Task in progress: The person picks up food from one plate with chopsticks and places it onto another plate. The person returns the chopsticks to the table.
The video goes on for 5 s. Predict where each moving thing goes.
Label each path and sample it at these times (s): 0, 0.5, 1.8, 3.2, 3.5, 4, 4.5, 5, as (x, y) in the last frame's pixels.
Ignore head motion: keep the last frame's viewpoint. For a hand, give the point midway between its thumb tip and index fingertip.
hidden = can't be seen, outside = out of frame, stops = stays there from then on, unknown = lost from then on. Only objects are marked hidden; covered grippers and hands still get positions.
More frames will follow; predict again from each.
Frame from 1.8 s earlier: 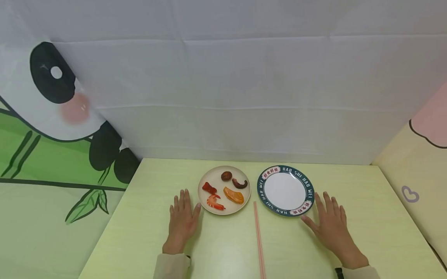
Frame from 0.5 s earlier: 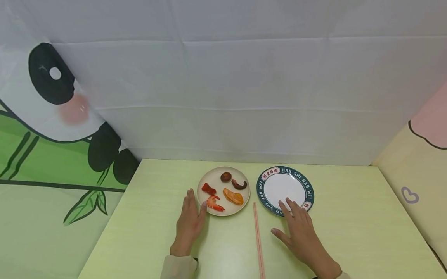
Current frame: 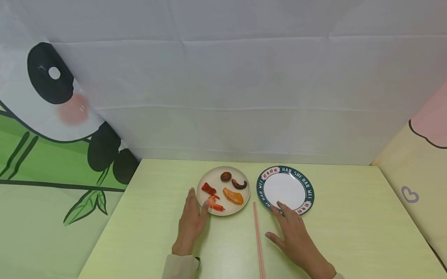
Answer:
pair of pink chopsticks: (259, 242) (259, 242) (259, 242) (259, 242) (258, 242) (257, 243) (255, 246) (247, 251)
right hand: (261, 219) (256, 222) (251, 225) (250, 223) (249, 223) (248, 225) (250, 228) (248, 233)

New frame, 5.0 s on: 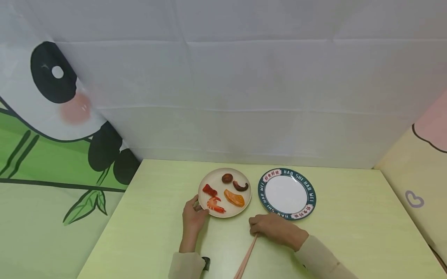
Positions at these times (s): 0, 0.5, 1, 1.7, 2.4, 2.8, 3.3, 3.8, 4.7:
pair of pink chopsticks: (248, 254) (237, 258) (231, 247) (246, 225) (272, 207) (279, 217) (280, 216) (280, 212) (280, 210)
right hand: (248, 236) (245, 233) (242, 227) (245, 222) (247, 217) (246, 215) (249, 209) (253, 203) (256, 199)

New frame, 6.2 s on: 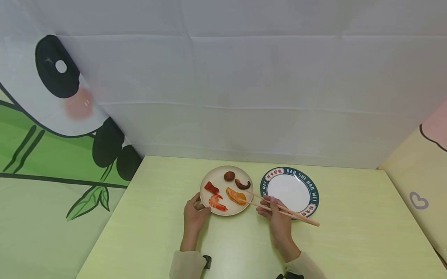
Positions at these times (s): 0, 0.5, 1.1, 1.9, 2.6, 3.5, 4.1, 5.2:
pair of pink chopsticks: (281, 209) (274, 212) (271, 214) (270, 215) (271, 215) (273, 213) (279, 212) (294, 211)
orange toy chicken wing: (237, 197) (237, 197) (237, 197) (237, 195) (236, 198) (238, 197) (242, 192) (257, 188)
right hand: (261, 197) (259, 200) (255, 201) (253, 202) (255, 201) (258, 200) (263, 198) (278, 196)

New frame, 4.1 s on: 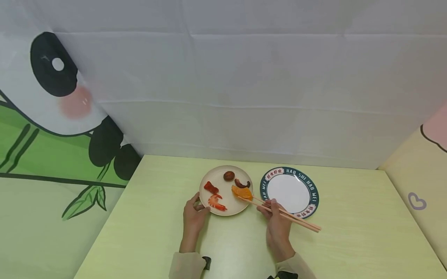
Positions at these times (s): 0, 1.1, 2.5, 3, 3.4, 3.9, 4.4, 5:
pair of pink chopsticks: (279, 212) (294, 211) (319, 211) (325, 211) (329, 210) (333, 210) stops
orange toy chicken wing: (242, 192) (257, 188) (282, 183) (289, 182) (293, 182) (298, 181) (300, 183) (301, 184)
right hand: (263, 198) (278, 196) (304, 194) (310, 194) (315, 193) (319, 193) stops

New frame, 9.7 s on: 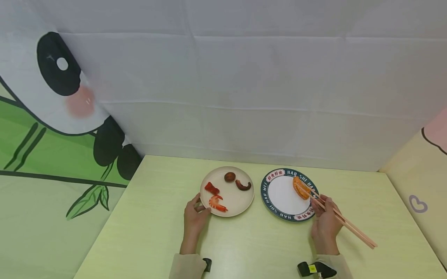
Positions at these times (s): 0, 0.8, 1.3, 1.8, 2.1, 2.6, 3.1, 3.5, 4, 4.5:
pair of pink chopsticks: (335, 214) (326, 212) (318, 211) (309, 210) (307, 210) (301, 211) (294, 213) (290, 213) (285, 214) (279, 215)
right hand: (318, 194) (308, 192) (300, 192) (291, 193) (289, 193) (282, 194) (276, 196) (272, 197) (266, 199) (261, 200)

